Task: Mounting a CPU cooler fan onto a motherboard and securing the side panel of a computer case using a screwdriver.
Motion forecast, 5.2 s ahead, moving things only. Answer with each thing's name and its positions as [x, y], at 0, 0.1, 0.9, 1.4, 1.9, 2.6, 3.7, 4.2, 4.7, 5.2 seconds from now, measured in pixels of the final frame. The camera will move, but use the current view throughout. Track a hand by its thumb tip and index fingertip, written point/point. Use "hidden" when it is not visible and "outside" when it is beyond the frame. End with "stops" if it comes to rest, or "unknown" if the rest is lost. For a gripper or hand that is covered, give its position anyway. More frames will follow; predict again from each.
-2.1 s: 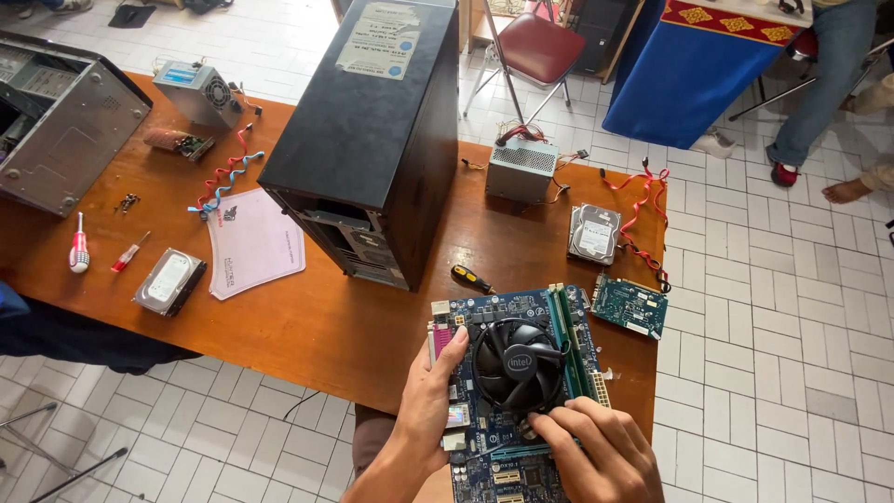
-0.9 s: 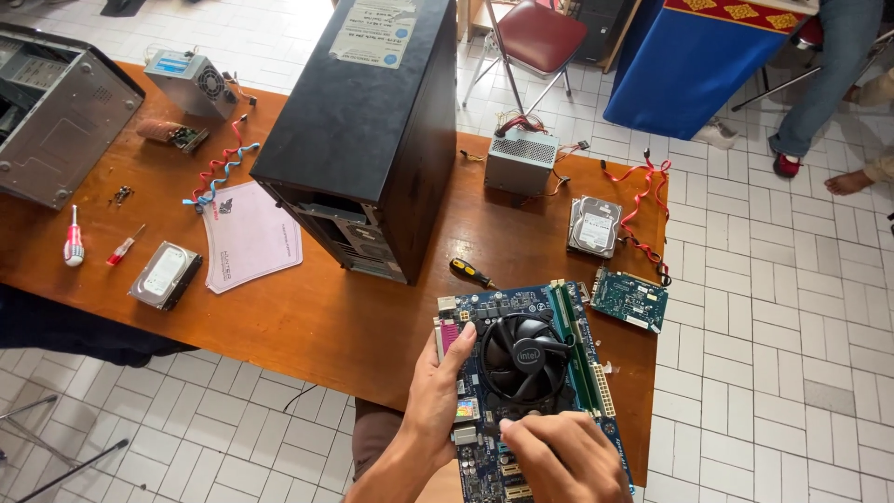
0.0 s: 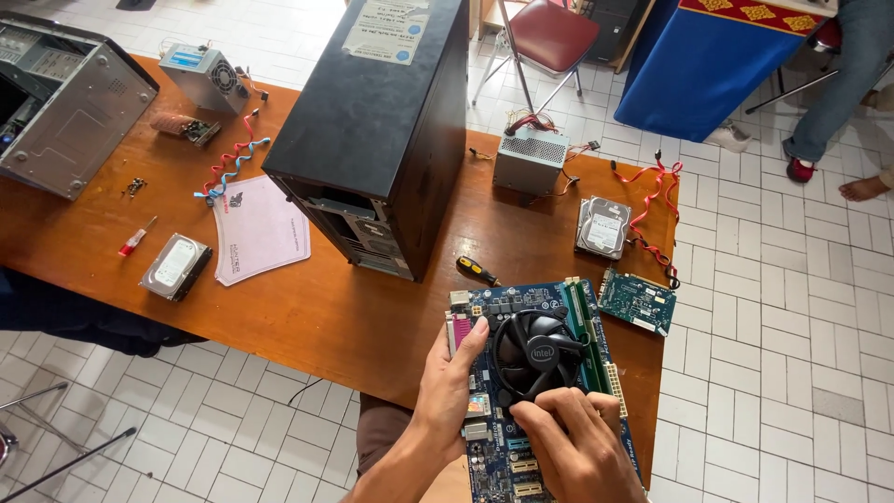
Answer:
motherboard with black CPU cooler fan: [538, 384] [536, 385] [538, 385] [538, 384] [535, 381] [522, 372] [490, 347] [467, 328] [465, 322] [462, 316]
left hand: [482, 321]/[491, 317] [482, 321]/[490, 318] [482, 322]/[489, 319] [479, 320]/[486, 321] [474, 316]/[481, 317] [463, 310]/[470, 307] [439, 284]/[451, 285] [419, 265]/[433, 266] [413, 255]/[429, 259] [406, 255]/[423, 257]
right hand: [521, 421]/[519, 412] [522, 421]/[519, 411] [530, 418]/[516, 412] [525, 418]/[513, 415] [517, 411]/[506, 409] [516, 406]/[520, 402] [495, 375]/[500, 370] [449, 347]/[460, 348] [460, 342]/[445, 319] [454, 349]/[444, 326]

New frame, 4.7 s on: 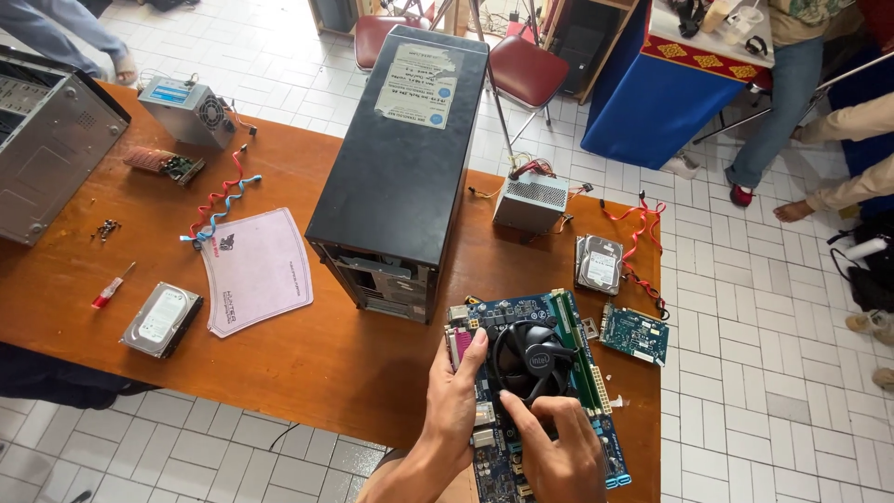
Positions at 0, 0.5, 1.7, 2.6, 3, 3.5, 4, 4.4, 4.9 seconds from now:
motherboard with black CPU cooler fan: [532, 395] [531, 391] [536, 379] [555, 396] [549, 395] [526, 394] [516, 404] [516, 412] [529, 415]
left hand: [480, 333]/[487, 330] [473, 333]/[481, 329] [502, 355]/[487, 329] [514, 409]/[503, 371] [505, 408]/[495, 376] [486, 396]/[478, 358] [475, 400]/[473, 364] [475, 408]/[474, 367] [486, 405]/[489, 372]
right hand: [523, 412]/[509, 392] [523, 423]/[511, 401] [537, 415]/[519, 404] [543, 437]/[556, 438] [542, 432]/[541, 431] [545, 437]/[557, 430] [532, 436]/[537, 429] [520, 455]/[521, 452] [515, 454]/[529, 441]

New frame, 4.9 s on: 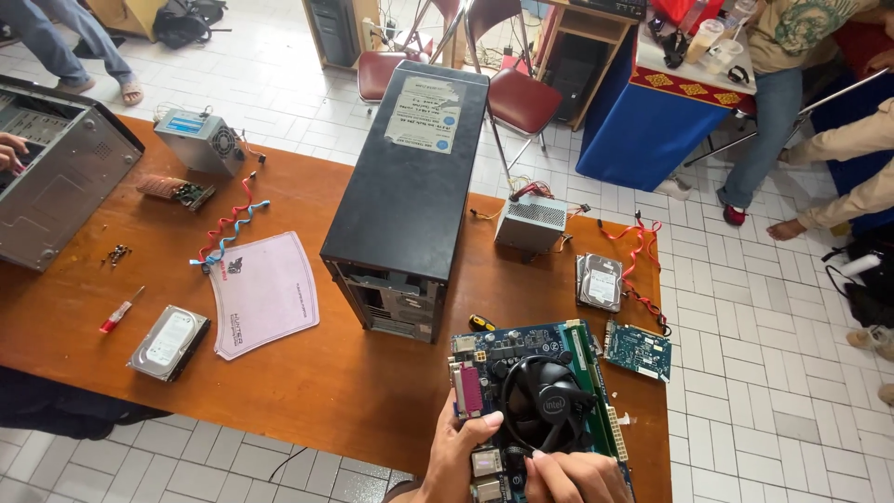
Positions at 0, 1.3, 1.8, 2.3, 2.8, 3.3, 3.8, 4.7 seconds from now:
motherboard with black CPU cooler fan: [538, 425] [550, 413] [553, 405] [555, 397] [562, 402] [551, 405] [545, 432] [515, 433]
left hand: [496, 414]/[497, 384] [508, 427]/[495, 385] [511, 415]/[498, 374] [509, 404]/[500, 365] [520, 400]/[511, 359] [512, 399]/[505, 362] [499, 405]/[509, 375] [487, 372]/[491, 372]
right hand: [525, 465]/[539, 451] [536, 452]/[549, 443] [552, 452]/[560, 433] [564, 445]/[554, 433] [556, 438]/[549, 430] [567, 446]/[599, 445] [618, 433]/[597, 408] [564, 426]/[548, 422]

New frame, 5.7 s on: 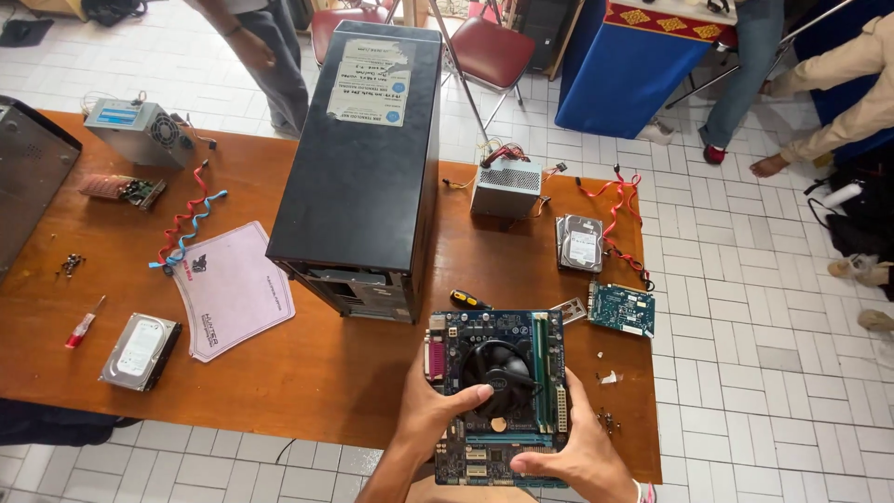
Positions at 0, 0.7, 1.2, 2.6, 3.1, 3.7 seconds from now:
motherboard with black CPU cooler fan: [499, 397] [482, 409] [495, 423] [520, 408] [525, 395] [531, 380]
left hand: [493, 389]/[460, 337] [476, 401]/[444, 353] [491, 420]/[453, 346] [528, 397]/[500, 368] [500, 360]/[496, 353] [495, 331]/[506, 344]
right hand: [506, 451]/[562, 368] [498, 442]/[559, 367] [503, 449]/[527, 379] [551, 389]/[543, 386] [553, 375]/[548, 372] [565, 367]/[560, 365]

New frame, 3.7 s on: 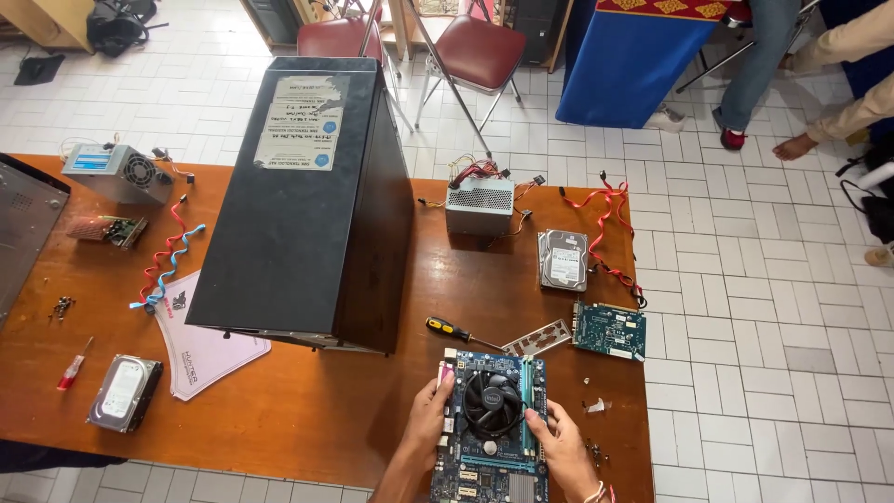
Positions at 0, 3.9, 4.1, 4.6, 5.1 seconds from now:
motherboard with black CPU cooler fan: [490, 426] [483, 297] stops
black computer tower case: [304, 205] [307, 214] [302, 237] [289, 311] [301, 309]
left hand: [451, 374]/[465, 386] [245, 321]/[243, 333] [248, 357]/[251, 356] [240, 469]/[223, 502] [249, 464]/[252, 477]
right hand: [529, 409]/[529, 402] [522, 499]/[517, 492] [511, 468]/[506, 463] [474, 365]/[481, 347] [462, 359]/[470, 337]

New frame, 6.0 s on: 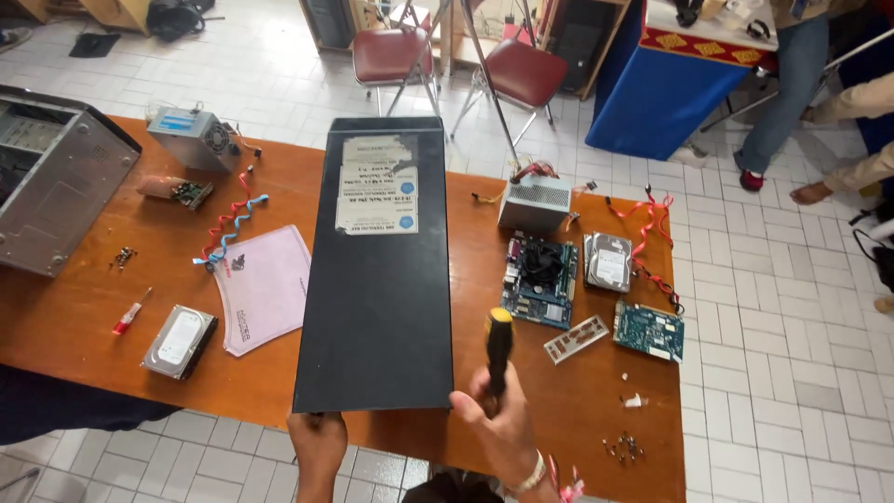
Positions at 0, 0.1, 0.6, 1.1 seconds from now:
black computer tower case: [377, 265] [376, 268] [397, 325] [444, 357]
black and yellow screwdriver: [497, 363] [473, 346] [495, 403] [572, 420]
left hand: [327, 406]/[320, 421] [327, 409]/[331, 416] [318, 456]/[303, 405] outside/[396, 451]
right hand: [456, 395]/[480, 393] [420, 380]/[462, 369] [444, 450]/[474, 394] [517, 443]/[535, 427]

